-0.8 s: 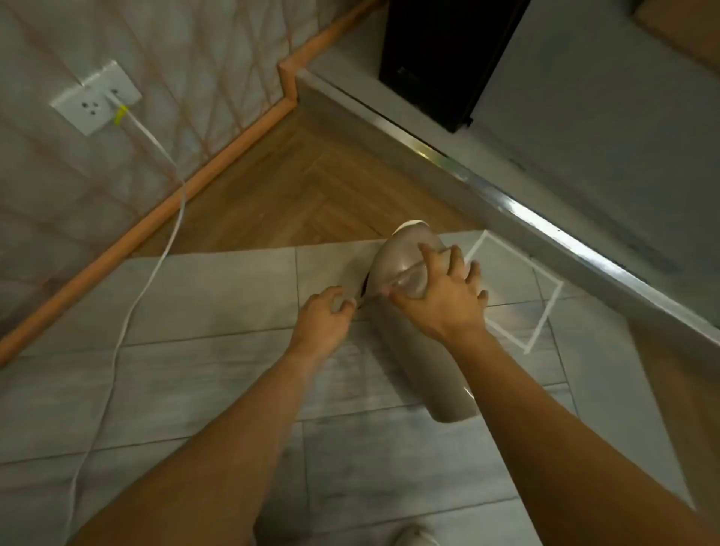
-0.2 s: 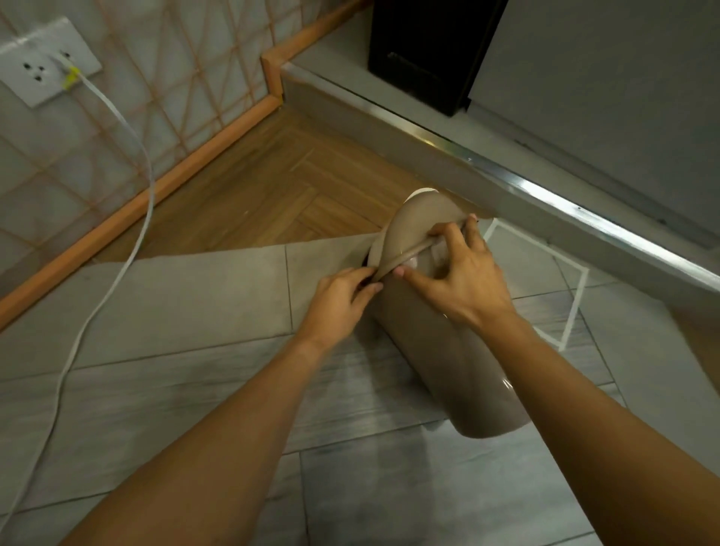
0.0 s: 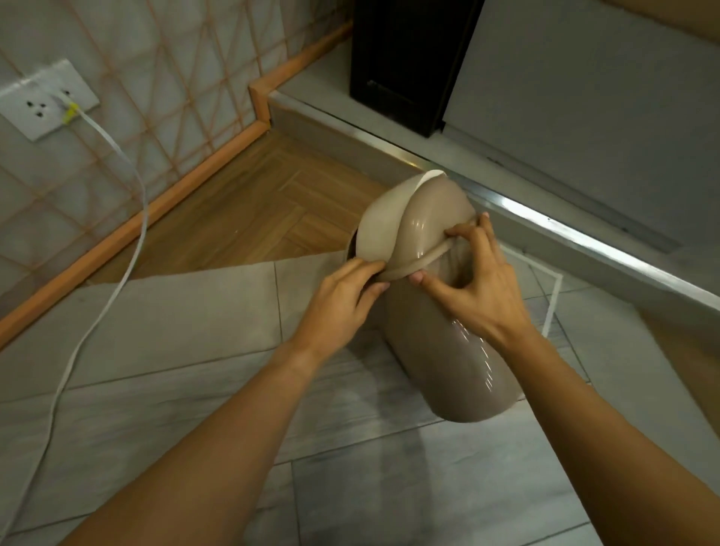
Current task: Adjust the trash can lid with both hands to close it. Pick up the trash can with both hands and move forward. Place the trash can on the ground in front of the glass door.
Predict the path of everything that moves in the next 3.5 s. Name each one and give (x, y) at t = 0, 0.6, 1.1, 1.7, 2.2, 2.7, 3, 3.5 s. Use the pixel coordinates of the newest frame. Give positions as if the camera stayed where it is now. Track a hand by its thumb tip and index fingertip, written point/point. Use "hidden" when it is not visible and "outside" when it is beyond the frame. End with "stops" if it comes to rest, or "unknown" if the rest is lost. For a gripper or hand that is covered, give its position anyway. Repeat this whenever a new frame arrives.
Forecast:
beige trash can with white swing lid: (433, 295) (510, 301) (537, 327) (595, 303) (602, 310) (603, 309) (605, 296) (606, 243)
left hand: (382, 284)/(383, 264) (476, 346)/(467, 235) (475, 373)/(477, 271) (538, 342)/(533, 249) (557, 346)/(546, 230) (561, 350)/(553, 261) (557, 339)/(553, 255) (575, 267)/(565, 194)
right hand: (412, 276)/(444, 232) (512, 387)/(575, 319) (540, 422)/(616, 361) (591, 375)/(681, 310) (599, 382)/(715, 329) (597, 376)/(671, 338) (591, 365)/(632, 326) (605, 290)/(668, 261)

